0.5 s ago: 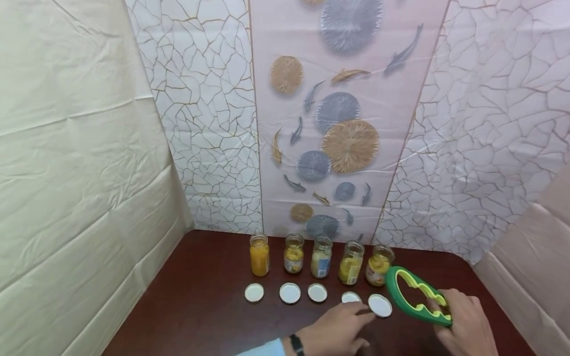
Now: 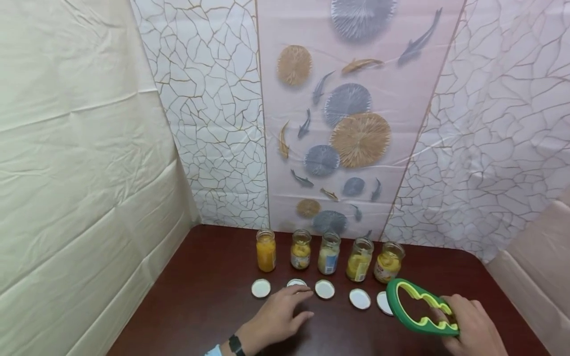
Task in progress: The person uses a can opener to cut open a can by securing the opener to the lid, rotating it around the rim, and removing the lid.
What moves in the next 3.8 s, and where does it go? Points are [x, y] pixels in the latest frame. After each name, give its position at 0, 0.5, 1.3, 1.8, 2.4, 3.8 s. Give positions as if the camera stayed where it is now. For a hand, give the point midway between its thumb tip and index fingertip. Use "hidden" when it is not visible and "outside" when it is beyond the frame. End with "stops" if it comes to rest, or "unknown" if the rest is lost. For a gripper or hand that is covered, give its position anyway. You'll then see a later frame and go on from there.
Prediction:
green and yellow jar opener: [424, 309] [423, 309] [437, 310] [430, 302] [433, 289] hidden
left hand: [320, 301] [313, 304] [310, 304] [308, 306] [304, 303] unknown
right hand: [439, 307] [443, 316] [457, 330] [444, 323] [442, 310] unknown

